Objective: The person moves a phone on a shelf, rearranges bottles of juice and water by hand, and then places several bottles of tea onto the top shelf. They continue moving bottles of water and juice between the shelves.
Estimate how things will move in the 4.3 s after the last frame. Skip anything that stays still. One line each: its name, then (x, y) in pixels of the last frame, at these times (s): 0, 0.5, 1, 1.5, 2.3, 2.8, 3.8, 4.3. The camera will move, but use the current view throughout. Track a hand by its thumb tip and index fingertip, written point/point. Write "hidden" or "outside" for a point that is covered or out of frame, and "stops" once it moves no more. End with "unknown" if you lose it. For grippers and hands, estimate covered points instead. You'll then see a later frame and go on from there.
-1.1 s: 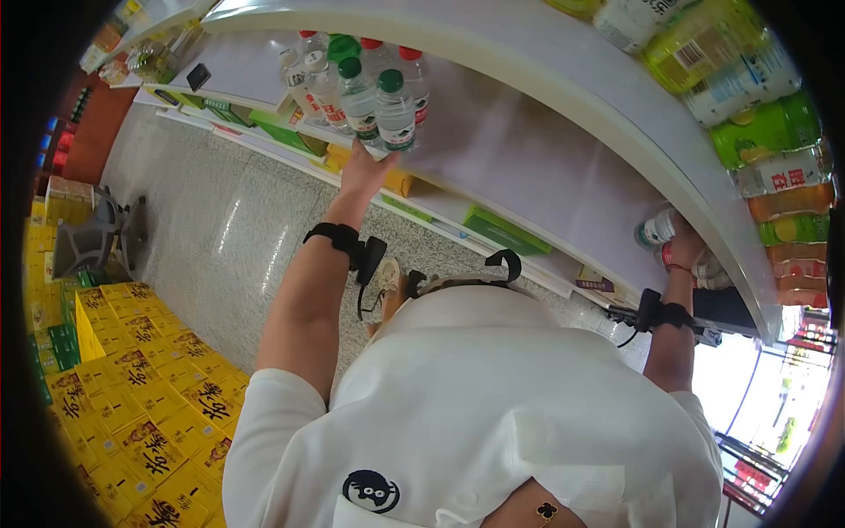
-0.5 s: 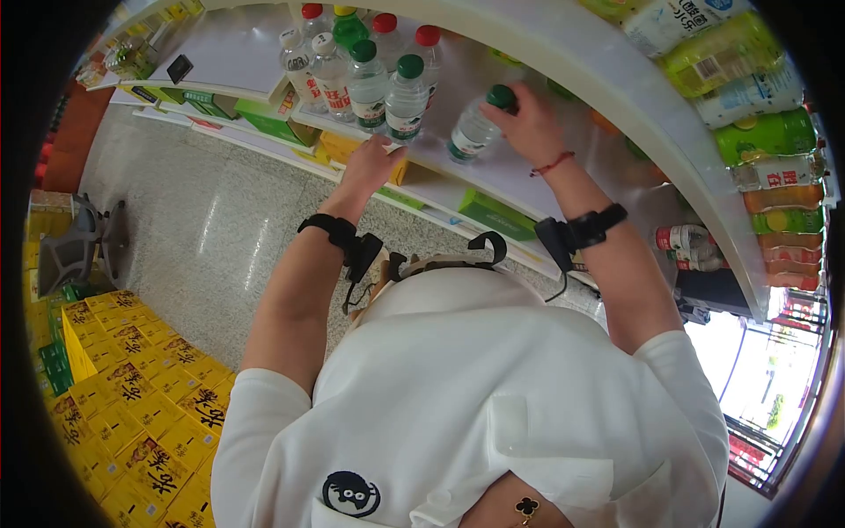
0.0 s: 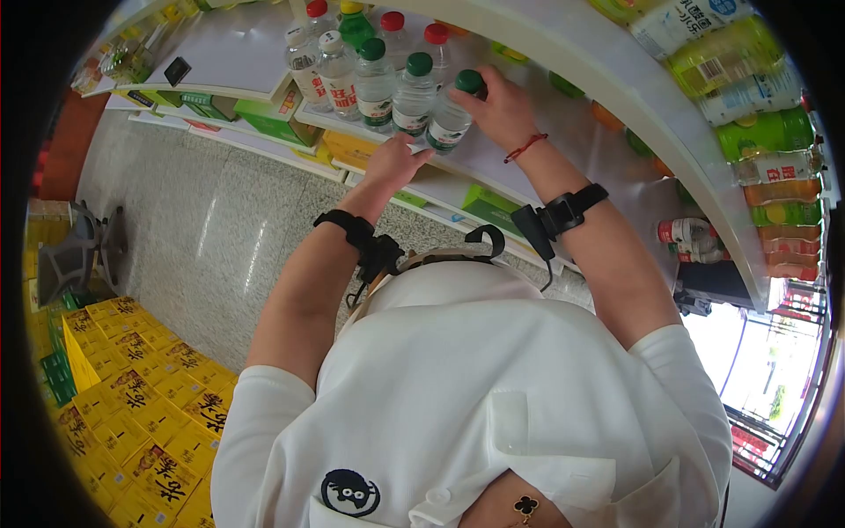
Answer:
red-capped water bottle: (685, 234) (685, 234) (678, 234) (653, 200) (472, 65) (478, 86) stops
green-capped water bottle: hidden hidden hidden (702, 244) (702, 244) (702, 244) (677, 233) (562, 151)
left hand: (432, 153)/(407, 142) (446, 146)/(417, 143) (451, 146)/(423, 142) (450, 145)/(420, 140) (420, 147)/(400, 136) (425, 148)/(406, 139) (461, 148)/(431, 131) (455, 157)/(426, 140)
right hand: (450, 94)/(470, 79) (535, 136)/(542, 112) (709, 223)/(718, 222) (673, 199)/(677, 180) (463, 61)/(472, 51) (510, 85)/(515, 83) (699, 225)/(701, 221) (567, 130)/(576, 123)

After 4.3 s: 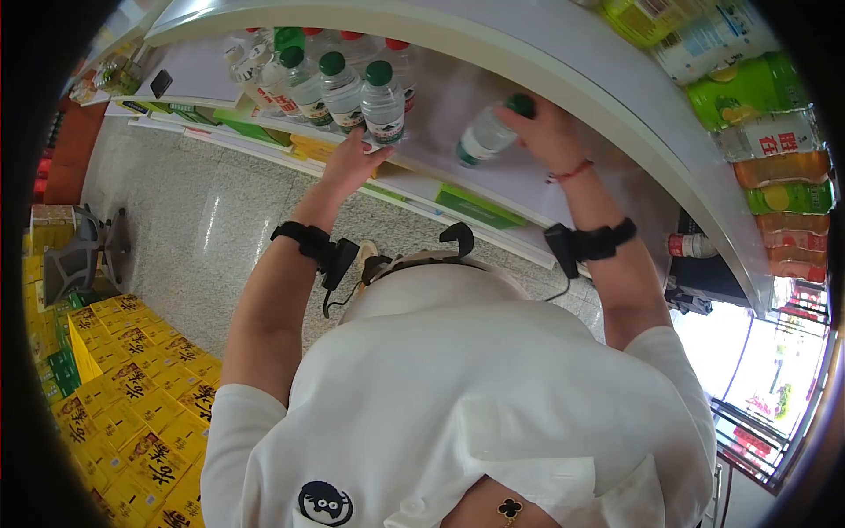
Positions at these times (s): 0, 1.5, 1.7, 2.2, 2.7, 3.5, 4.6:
green-capped water bottle: (491, 132) (430, 117) stops
red-capped water bottle: (691, 246) (691, 250) (686, 252) (658, 211) (483, 100) (431, 68) (436, 73)
left hand: (392, 150)/(367, 135) (407, 163)/(369, 137) (412, 171)/(370, 146) (416, 169)/(375, 151) (405, 169)/(376, 153) (339, 163)/(325, 152) (308, 146)/(300, 138)
right hand: (499, 109)/(515, 100) (701, 245)/(720, 260) (681, 247)/(698, 250) (649, 206)/(664, 195) (474, 118)/(483, 85) (446, 129)/(441, 112) (429, 136)/(434, 117)

